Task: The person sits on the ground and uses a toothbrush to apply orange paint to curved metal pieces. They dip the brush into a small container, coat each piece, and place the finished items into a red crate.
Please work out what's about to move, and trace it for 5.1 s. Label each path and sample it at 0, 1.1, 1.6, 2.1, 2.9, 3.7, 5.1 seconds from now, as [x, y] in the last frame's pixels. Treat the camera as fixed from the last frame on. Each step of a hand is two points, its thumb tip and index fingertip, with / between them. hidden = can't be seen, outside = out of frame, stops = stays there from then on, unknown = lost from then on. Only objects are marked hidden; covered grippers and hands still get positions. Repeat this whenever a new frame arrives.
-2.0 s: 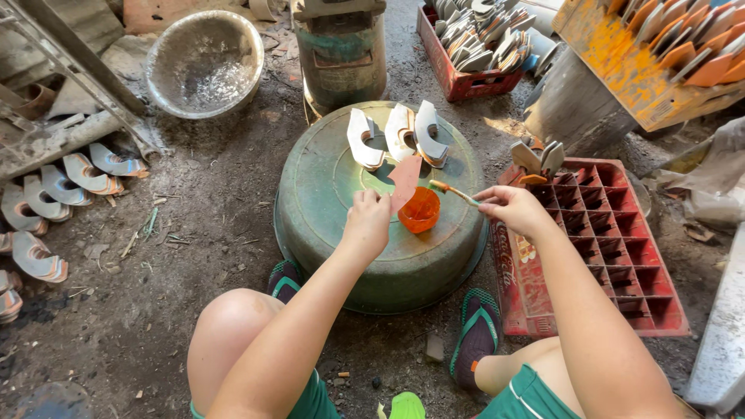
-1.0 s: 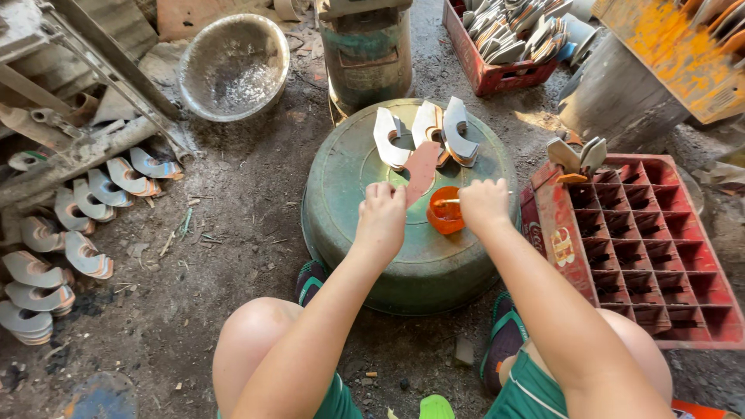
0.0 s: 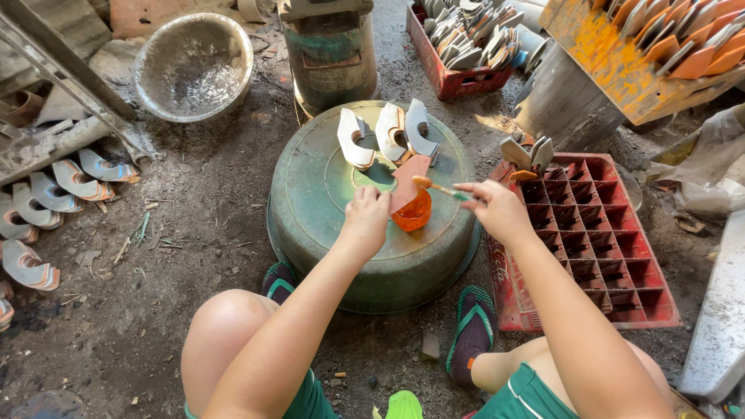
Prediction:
green and white toothbrush: [452, 192] [441, 193] [453, 182] [457, 182] [459, 182] [489, 177] [453, 191]
curved orange metal piece: [406, 185] [410, 185] [418, 185] [417, 187] [423, 198] [420, 186] [411, 172]
left hand: [376, 219]/[388, 196] [377, 221]/[389, 198] [384, 223]/[397, 195] [381, 223]/[396, 196] [377, 223]/[400, 203] [376, 219]/[399, 199] [382, 211]/[383, 169]
right hand: [465, 204]/[460, 186] [454, 207]/[449, 194] [460, 199]/[461, 185] [466, 195]/[463, 182] [477, 190]/[464, 181] [502, 188]/[494, 176] [463, 204]/[457, 195]

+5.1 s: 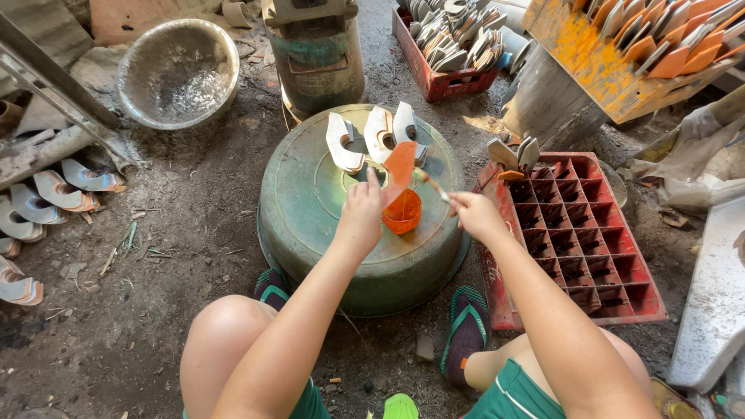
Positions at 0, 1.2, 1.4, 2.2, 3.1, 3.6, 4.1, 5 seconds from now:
green and white toothbrush: [440, 192] [416, 202] [423, 186] [410, 206] [419, 165] [463, 139] [441, 151] [422, 199]
curved orange metal piece: [398, 175] [392, 168] [389, 174] [386, 174] [386, 151] [409, 151] [415, 189] [355, 178]
left hand: [371, 214]/[370, 172] [373, 206]/[352, 159] [375, 201]/[348, 165] [375, 199]/[341, 162] [394, 198]/[335, 151] [378, 201]/[349, 141] [386, 218]/[386, 173] [357, 210]/[334, 187]
right hand: [451, 204]/[445, 195] [430, 211]/[419, 200] [441, 200]/[433, 190] [424, 217]/[416, 207] [394, 190]/[395, 189] [444, 162]/[444, 162] [433, 181]/[432, 182] [433, 201]/[432, 200]

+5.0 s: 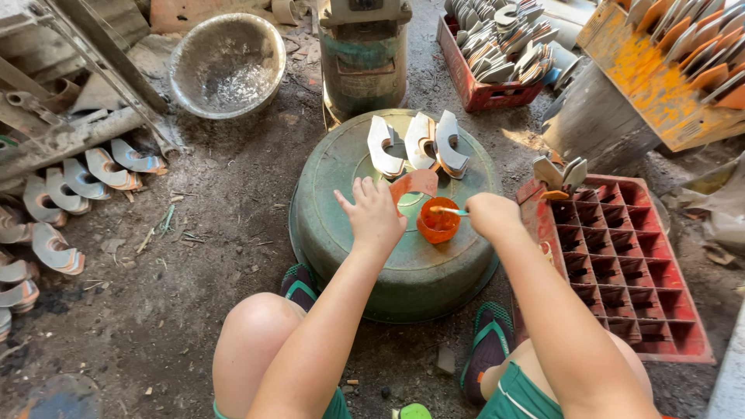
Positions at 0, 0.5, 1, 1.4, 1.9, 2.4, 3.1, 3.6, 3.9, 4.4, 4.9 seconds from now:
green and white toothbrush: [463, 213] [490, 204] [487, 210] [479, 208] [451, 205] [430, 214] [436, 205] [466, 207] [464, 213] [485, 191] [492, 195]
curved orange metal piece: [403, 185] [398, 186] [397, 183] [394, 181] [411, 185] [412, 184] [416, 184] [410, 174] [400, 175] [424, 187] [430, 191]
left hand: [400, 218]/[380, 192] [402, 215]/[374, 198] [406, 214]/[376, 195] [403, 212]/[373, 194] [419, 218]/[390, 198] [419, 215]/[390, 193] [421, 217]/[394, 192] [418, 210]/[386, 188] [408, 208]/[376, 188] [429, 220]/[398, 195] [432, 225]/[404, 197]
right hand: [475, 216]/[473, 215] [513, 225]/[503, 220] [504, 228]/[500, 214] [492, 227]/[490, 209] [455, 228]/[453, 207] [449, 230]/[446, 212] [454, 227]/[447, 206] [473, 221]/[470, 204] [478, 223]/[467, 212] [506, 205]/[493, 194] [510, 207]/[500, 196]

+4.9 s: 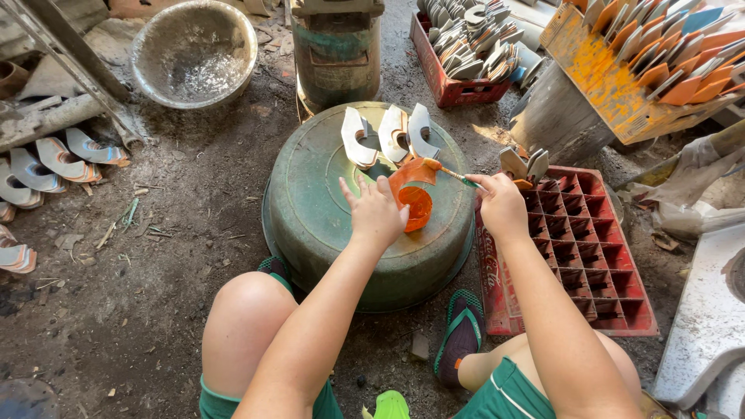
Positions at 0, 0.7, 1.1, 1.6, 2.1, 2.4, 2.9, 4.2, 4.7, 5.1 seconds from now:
green and white toothbrush: [461, 177] [467, 174] [412, 200] [418, 190] [429, 184] [422, 188] [465, 173] [440, 207] [432, 211] [458, 188]
curved orange metal piece: [403, 175] [401, 178] [389, 173] [392, 169] [399, 173] [401, 174] [399, 167] [385, 206] [398, 220] [392, 219]
left hand: [405, 208]/[378, 181] [403, 211]/[377, 186] [394, 206]/[365, 185] [397, 203]/[368, 183] [402, 207]/[377, 180] [401, 208]/[377, 179] [403, 202]/[373, 173] [380, 197]/[391, 214] [377, 216]/[409, 225] [373, 216]/[401, 223]
right hand: [478, 188]/[469, 177] [486, 188]/[476, 175] [436, 211]/[421, 199] [444, 204]/[430, 194] [451, 200]/[435, 188] [446, 202]/[432, 191] [484, 183]/[474, 172] [439, 208]/[439, 210] [432, 215]/[432, 215] [478, 199]/[468, 192]

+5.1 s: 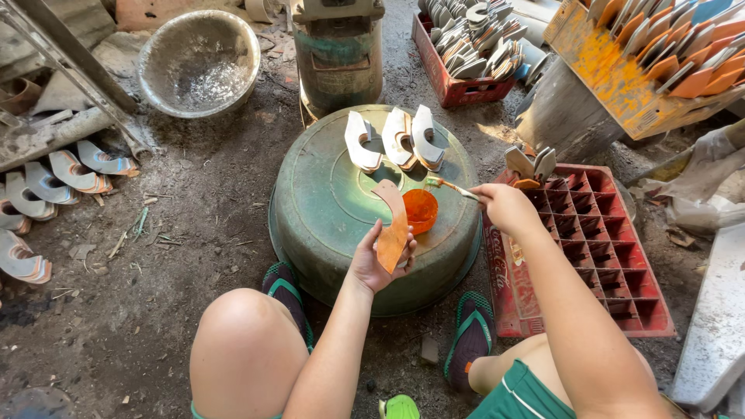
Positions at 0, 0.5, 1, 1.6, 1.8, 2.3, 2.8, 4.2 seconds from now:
green and white toothbrush: [463, 191] [467, 200] [486, 167] [466, 190] [491, 173] [468, 198] [466, 177] [453, 219]
curved orange metal piece: [397, 223] [404, 223] [396, 221] [394, 220] [395, 220] [397, 223] [399, 220] [415, 233]
left hand: [378, 221]/[406, 227] [380, 220]/[414, 226] [374, 217]/[408, 222] [370, 216]/[405, 222] [371, 216]/[406, 222] [373, 217]/[407, 224] [375, 216]/[409, 222] [392, 226]/[423, 233]
right hand: [484, 202]/[473, 195] [489, 209]/[479, 200] [520, 183]/[506, 171] [490, 202]/[479, 194] [506, 185]/[494, 177] [479, 205]/[476, 201] [490, 200]/[481, 185] [474, 216]/[460, 210]

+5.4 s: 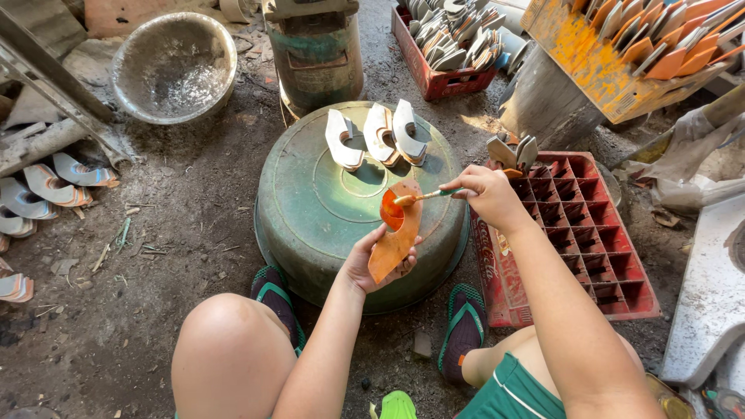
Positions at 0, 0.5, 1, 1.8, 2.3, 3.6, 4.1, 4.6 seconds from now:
green and white toothbrush: [436, 194] [446, 188] [453, 181] [447, 189] [445, 178] [424, 217] [460, 189] [628, 135]
curved orange metal piece: [404, 233] [402, 228] [398, 226] [396, 225] [408, 232] [385, 224] [380, 219] [505, 176]
left hand: [381, 224]/[413, 230] [376, 221]/[409, 227] [373, 220]/[407, 225] [367, 220]/[403, 224] [384, 225]/[415, 232] [361, 218]/[393, 227] [379, 217]/[386, 227] [485, 207]/[493, 164]
right hand: [454, 196]/[444, 188] [466, 191]/[451, 181] [468, 193]/[456, 180] [466, 196]/[452, 186] [470, 184]/[457, 176] [447, 220]/[435, 212] [471, 198]/[455, 187] [605, 165]/[608, 166]

